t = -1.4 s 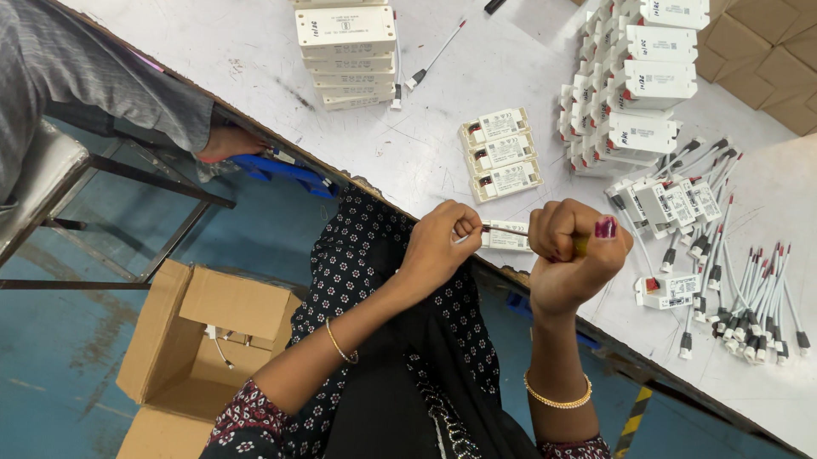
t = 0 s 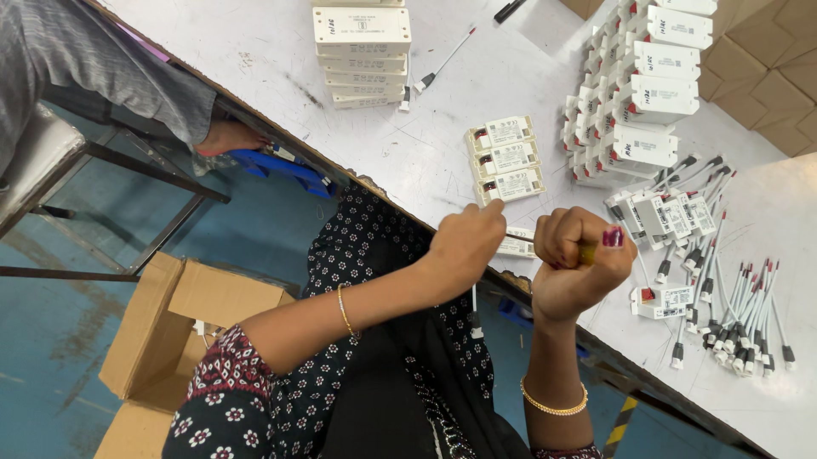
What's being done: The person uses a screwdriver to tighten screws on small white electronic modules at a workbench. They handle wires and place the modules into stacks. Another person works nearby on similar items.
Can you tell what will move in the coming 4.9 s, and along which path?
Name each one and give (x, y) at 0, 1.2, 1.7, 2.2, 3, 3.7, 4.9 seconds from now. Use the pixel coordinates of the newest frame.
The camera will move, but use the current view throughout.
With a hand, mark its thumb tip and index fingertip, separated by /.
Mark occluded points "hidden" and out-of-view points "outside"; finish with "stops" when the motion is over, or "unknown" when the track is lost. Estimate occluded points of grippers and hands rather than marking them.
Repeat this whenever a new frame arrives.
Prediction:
small amber-handled screwdriver: (559, 249) (569, 253) (580, 239) (590, 237) (634, 252) (543, 263) (526, 267)
small white electronic module: (513, 242) (513, 243) (524, 240) (526, 239) (518, 242) (513, 235) (498, 232)
short white connector cable: (475, 303) (418, 243) (429, 239) (432, 226) (416, 247) (421, 224) (409, 243)
right hand: (619, 235)/(581, 265) (631, 242)/(590, 269) (676, 229)/(615, 255) (687, 223)/(625, 253) (603, 225)/(599, 243) (512, 256)/(534, 222) (502, 257)/(531, 227)

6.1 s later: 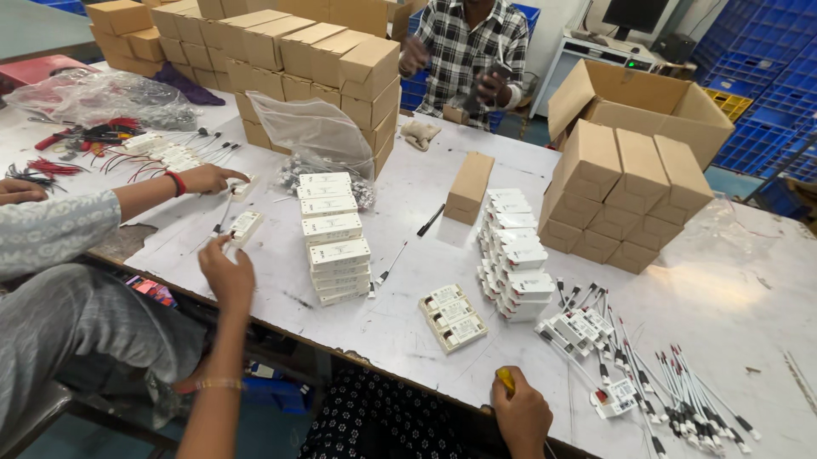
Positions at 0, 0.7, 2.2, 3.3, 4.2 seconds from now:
small amber-handled screwdriver: (508, 384) (523, 374) (531, 366) (524, 376) (495, 316)
small white electronic module: (244, 227) (266, 214) stops
short white connector cable: (222, 244) (242, 251) stops
short white connector cable: (391, 265) (398, 269) (462, 390) (455, 391) (414, 351)
left hand: (240, 239)/(224, 221) (429, 242)/(426, 236) (481, 365)/(487, 360) (479, 365)/(479, 365) (439, 324)/(440, 324)
right hand: (499, 380)/(503, 373) (511, 368)/(516, 360) (500, 354)/(496, 353) (496, 368)/(489, 372) (476, 309)/(478, 292)

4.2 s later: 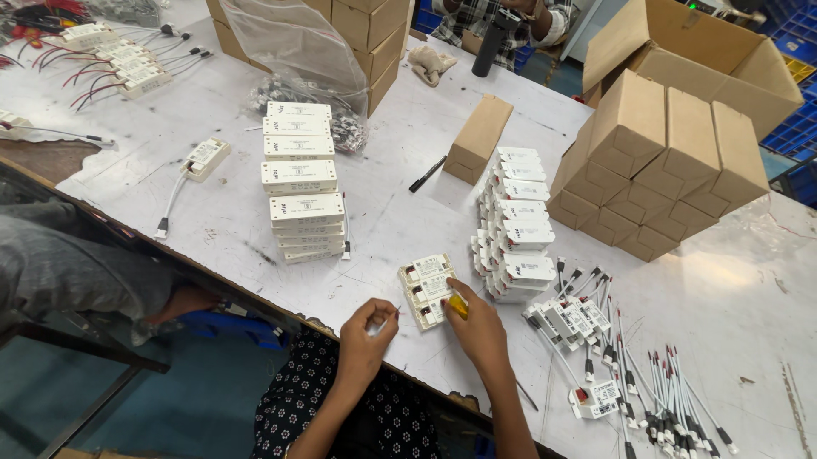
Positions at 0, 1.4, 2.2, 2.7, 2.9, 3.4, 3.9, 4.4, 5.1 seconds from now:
small amber-handled screwdriver: (465, 314) (469, 360) (477, 342) (514, 340) (499, 334) (484, 330) (484, 334) (502, 316) (547, 268)
small white electronic module: (438, 311) (434, 345) (429, 343) (430, 332) (432, 331) (432, 329) (437, 333) (451, 332) (440, 341)
small white electronic module: (430, 289) (435, 321) (427, 308) stops
short white connector cable: (377, 326) (369, 340) (371, 340) (372, 332) (372, 330) (374, 331) (356, 335) (374, 344) (371, 353)
left hand: (396, 318)/(397, 318) (397, 335)/(395, 332) (398, 330)/(393, 327) (400, 327)/(398, 323) (402, 326)/(399, 321) (400, 329)/(398, 322) (408, 335)/(406, 331) (423, 329)/(420, 332) (414, 343)/(411, 337)
right hand: (443, 305)/(451, 282) (431, 343)/(455, 328) (444, 331)/(443, 322) (595, 315)/(528, 341) (554, 303)/(505, 332) (519, 293)/(488, 323) (503, 302)/(483, 332) (513, 297)/(500, 322) (536, 281)/(495, 269)

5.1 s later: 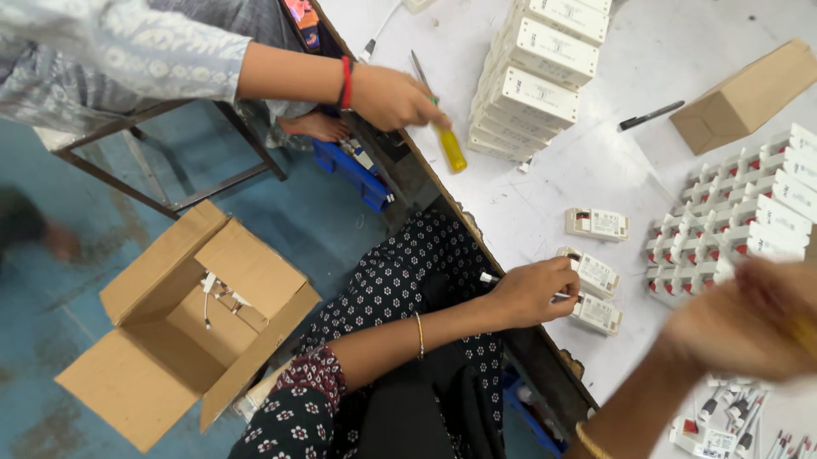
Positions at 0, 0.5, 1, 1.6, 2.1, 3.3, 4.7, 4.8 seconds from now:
small amber-handled screwdriver: (781, 312) (569, 141) (561, 132) (561, 132) (561, 132) (561, 132) hidden hidden
large yellow-handled screwdriver: (439, 117) (439, 117) (424, 111) (753, 370) (675, 331) (654, 315) (642, 328) (638, 328)
small white electronic module: (594, 314) (570, 295) (567, 296) (583, 300) (598, 306) (608, 309) (603, 316) (602, 315)
short white connector cable: (517, 286) (499, 273) (487, 271) (520, 280) (537, 285) (533, 303) (555, 310) (553, 309)
left hand: (570, 302)/(567, 294) (553, 289)/(549, 282) (544, 285)/(538, 280) (559, 290)/(557, 284) (572, 295)/(570, 289) (577, 300)/(580, 287) (571, 307)/(575, 297) (571, 306)/(573, 295)
right hand: outside/(758, 295) (533, 169)/(538, 151) (417, 145)/(438, 138) outside (804, 348)/(720, 340) (765, 303)/(707, 320) (727, 349)/(688, 334) (713, 339)/(684, 334)

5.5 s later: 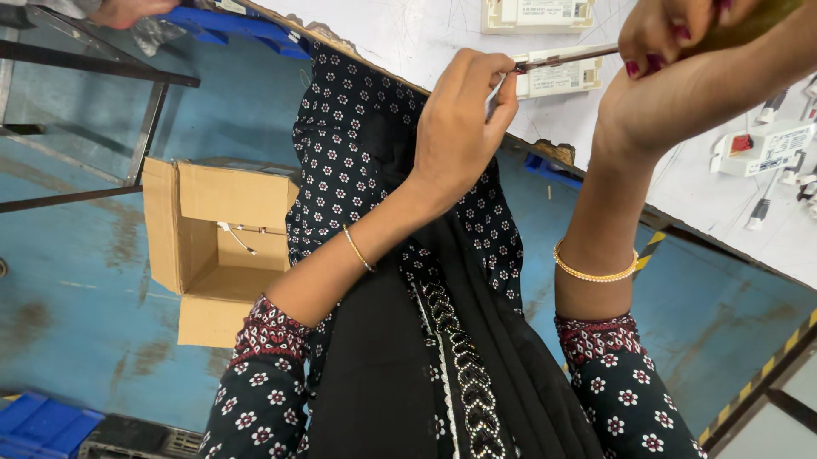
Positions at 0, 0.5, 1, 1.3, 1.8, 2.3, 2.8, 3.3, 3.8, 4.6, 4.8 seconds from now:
large yellow-handled screwdriver: (641, 43) (633, 51) (611, 64) (595, 78) (584, 84) (576, 98) (570, 96) (562, 90) (552, 84) (556, 151) (554, 149)
small white electronic module: (559, 73) (552, 75) (542, 87) (533, 91) (530, 97) (524, 105) (523, 107) (522, 107) (535, 107) (533, 114) (531, 117)
short white connector cable: (492, 99) (483, 98) (476, 107) (465, 106) (471, 115) (463, 132) (462, 128) (464, 122) (432, 124) (427, 122) (424, 125)
left hand: (511, 85)/(505, 64) (507, 74)/(499, 70) (499, 87)/(489, 86) (490, 97)/(487, 91) (494, 101)/(483, 105) (492, 111)/(493, 97) (491, 112)/(493, 98) (492, 113)/(491, 98) (505, 105)/(508, 97) (500, 109)/(492, 100) (496, 110)/(494, 98)
right hand: (776, 24)/(708, 30) (744, 25)/(693, 41) (703, 39)/(645, 61) (666, 67)/(648, 57) (639, 78)/(711, 73) (640, 90)/(606, 100) (640, 86)/(605, 98) (588, 87)/(597, 96) (652, 69)/(604, 88) (519, 141)/(543, 90) (515, 138)/(541, 94)

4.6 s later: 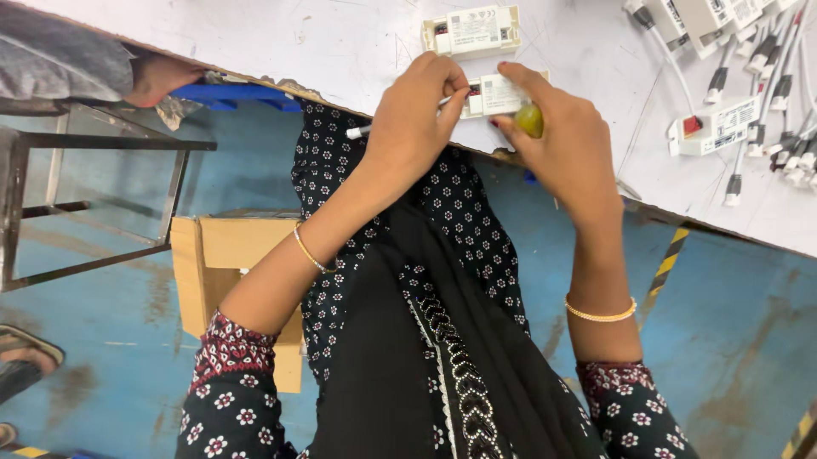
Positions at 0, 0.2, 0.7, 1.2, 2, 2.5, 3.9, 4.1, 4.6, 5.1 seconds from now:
large yellow-handled screwdriver: (531, 125) (530, 125) (518, 139) (423, 128) (541, 115) (563, 114) (522, 106) (488, 103) (449, 105) (489, 49)
small white electronic module: (503, 94) (501, 100) (487, 103) (169, 72) outside stops
small white electronic module: (471, 33) (471, 33) (471, 33) (471, 33) (471, 33) (471, 33) (471, 33) (471, 33) (471, 33) (442, 45)
short white connector cable: (396, 120) (393, 122) (381, 122) (170, 120) outside stops
short white connector cable: hidden hidden outside outside outside outside (413, 89) (400, 69) (382, 85) (358, 43)
left hand: (467, 94)/(456, 86) (463, 95)/(457, 83) (443, 111)/(452, 96) (164, 87)/(180, 89) outside outside (441, 79)/(454, 70) (416, 60)/(430, 55) (399, 63)/(405, 63) (379, 32)/(380, 31)
right hand: (491, 122)/(504, 64) (488, 122)/(505, 71) (486, 128)/(503, 76) (387, 114)/(387, 66) (519, 96)/(522, 92) (542, 95)/(544, 95) (470, 60)/(459, 60) (457, 46)/(449, 57) (413, 66)/(415, 65) (443, 48)/(455, 16)

